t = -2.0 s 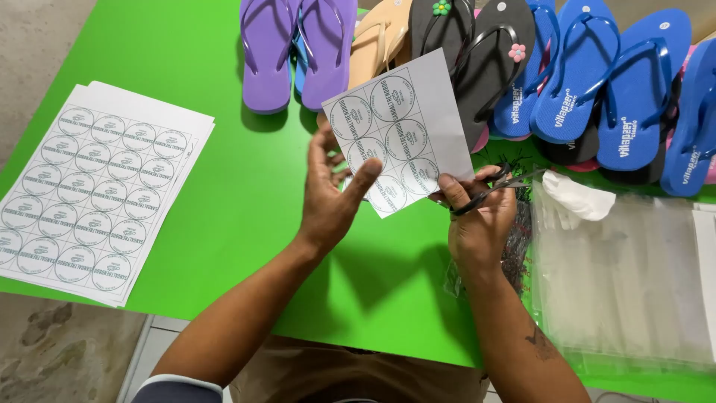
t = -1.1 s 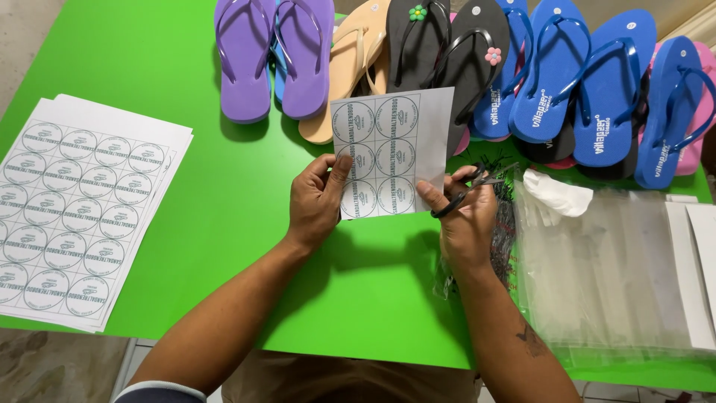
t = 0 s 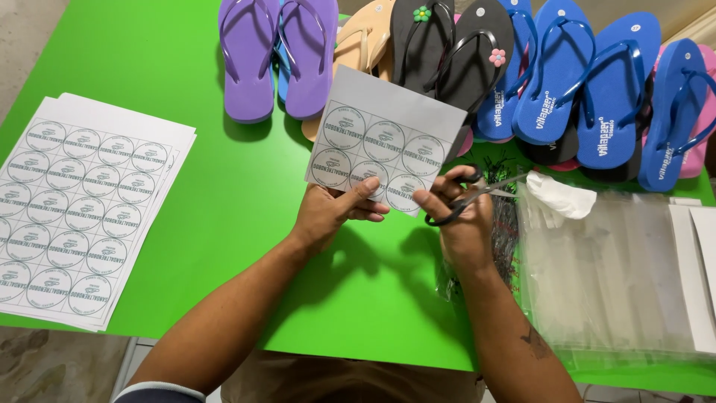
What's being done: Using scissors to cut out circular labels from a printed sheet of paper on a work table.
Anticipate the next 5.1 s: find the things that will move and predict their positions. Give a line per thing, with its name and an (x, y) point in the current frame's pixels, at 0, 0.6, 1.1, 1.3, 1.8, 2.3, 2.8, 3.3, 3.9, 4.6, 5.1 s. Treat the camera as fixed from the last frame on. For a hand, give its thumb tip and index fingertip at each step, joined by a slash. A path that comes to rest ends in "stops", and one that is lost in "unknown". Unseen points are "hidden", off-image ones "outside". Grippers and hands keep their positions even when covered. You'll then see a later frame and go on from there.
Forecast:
black-handled scissors: (475, 194) (465, 182) (388, 228) (388, 227) (388, 226) stops
small printed label sheet: (384, 141) (360, 130) (335, 123) (353, 134) (356, 137) (357, 138) (355, 138) (357, 139) (354, 138) stops
left hand: (379, 179)/(378, 184) (368, 171)/(370, 177) (355, 164)/(353, 150) (369, 172)/(366, 159) (369, 176)/(367, 166) (371, 176)/(368, 167) (372, 175)/(368, 165) (372, 178)/(368, 168) (371, 176)/(369, 168) stops
right hand: (413, 191)/(450, 175) (433, 186)/(442, 177) (379, 236)/(382, 264) (375, 233)/(378, 260) (374, 231)/(380, 262) (372, 230)/(380, 263) stops

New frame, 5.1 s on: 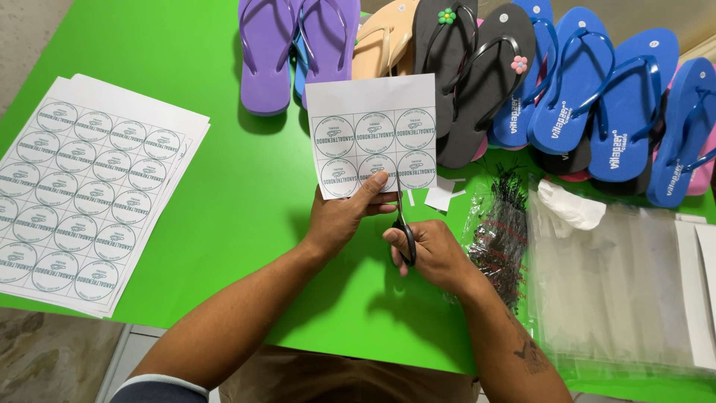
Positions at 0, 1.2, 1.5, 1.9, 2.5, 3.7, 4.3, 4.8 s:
black-handled scissors: (401, 222) (405, 222) (405, 222) (405, 221) (404, 220) (411, 216) stops
small printed label sheet: (373, 135) (381, 144) (381, 144) (378, 144) (377, 145) (391, 154) stops
left hand: (389, 172)/(386, 166) (397, 180)/(392, 177) (397, 178)/(391, 177) (397, 178)/(391, 176) (398, 180)/(389, 175) (406, 188)/(399, 182) (409, 187)/(402, 180) (366, 142)/(365, 144)
right hand: (383, 227)/(396, 266) (388, 224)/(393, 262) (387, 224)/(394, 262) (386, 224)/(395, 261) (385, 224)/(395, 262) (395, 219)/(399, 257) (393, 221)/(401, 258) (394, 225)/(405, 255)

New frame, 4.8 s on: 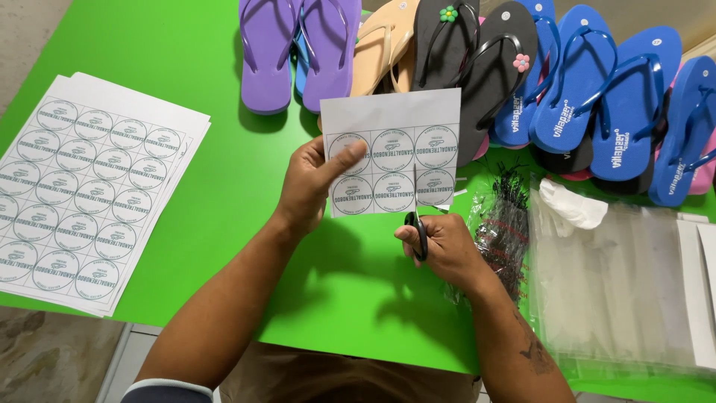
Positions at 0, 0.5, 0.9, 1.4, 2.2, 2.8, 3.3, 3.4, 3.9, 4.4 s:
small printed label sheet: (392, 152) (397, 168) (396, 168) (394, 166) (393, 166) (399, 174) (398, 174) (398, 174) (397, 174) (402, 182)
left hand: (368, 141)/(366, 143) (397, 191)/(386, 179) (395, 191)/(385, 179) (394, 189)/(383, 178) (395, 188)/(383, 180) (398, 197)/(386, 184) (397, 197)/(385, 184) (398, 197)/(386, 184) (397, 196)/(385, 183) (403, 204)/(392, 190)

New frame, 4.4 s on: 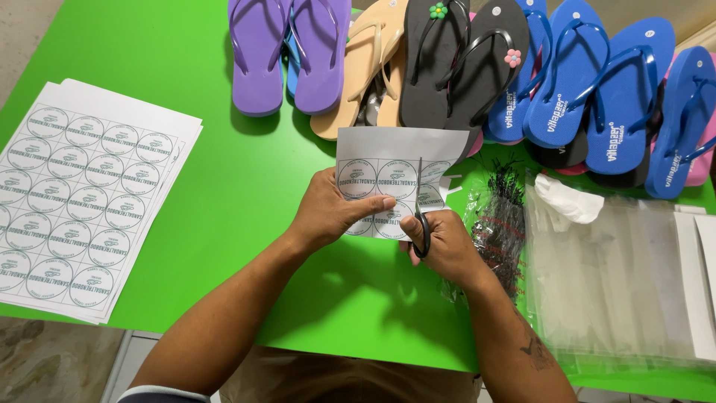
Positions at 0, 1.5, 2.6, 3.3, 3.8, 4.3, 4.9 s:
black-handled scissors: (418, 212) (424, 208) (424, 207) (428, 207) (427, 205) (427, 201) (471, 186)
small printed label sheet: (394, 181) (392, 188) (387, 188) (389, 195) (388, 195) (386, 198) (295, 161)
two-label paper strip: hidden hidden hidden hidden (444, 180) (443, 183) (416, 225)
left hand: (395, 204)/(385, 190) (401, 211)/(390, 199) (399, 209)/(388, 197) (401, 211)/(393, 201) (400, 212)/(392, 201) (400, 215)/(391, 201) (288, 149)/(280, 141)
right hand: (398, 213)/(408, 258) (404, 209)/(412, 255) (401, 209)/(416, 256) (406, 204)/(418, 248) (404, 207)/(417, 250) (407, 202)/(413, 243) (458, 177)/(428, 204)

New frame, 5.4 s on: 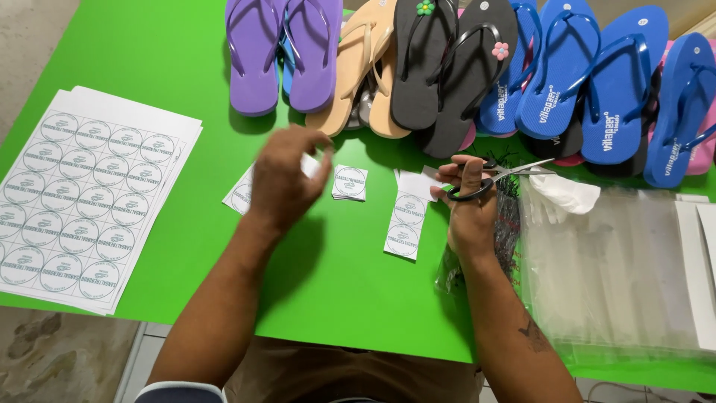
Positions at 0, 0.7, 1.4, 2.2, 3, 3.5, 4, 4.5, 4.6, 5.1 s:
black-handled scissors: (491, 178) (484, 179) (486, 179) (487, 185) (413, 202) (390, 216) stops
two-label paper strip: (408, 216) (411, 211) (376, 177) (382, 165) (345, 138) (360, 154) (373, 164) stops
left hand: (325, 153)/(328, 145) (394, 243)/(392, 227) (390, 190)/(382, 194) (382, 175)/(377, 181) (350, 149)/(347, 152) (367, 160)/(363, 158) (376, 173)/(373, 173) stops
right hand: (480, 160)/(451, 162) (441, 161)/(445, 171) (446, 165)/(456, 166) (434, 172)/(466, 161) (375, 224)/(385, 214) (378, 222)/(377, 244) (380, 219)/(381, 248) stops

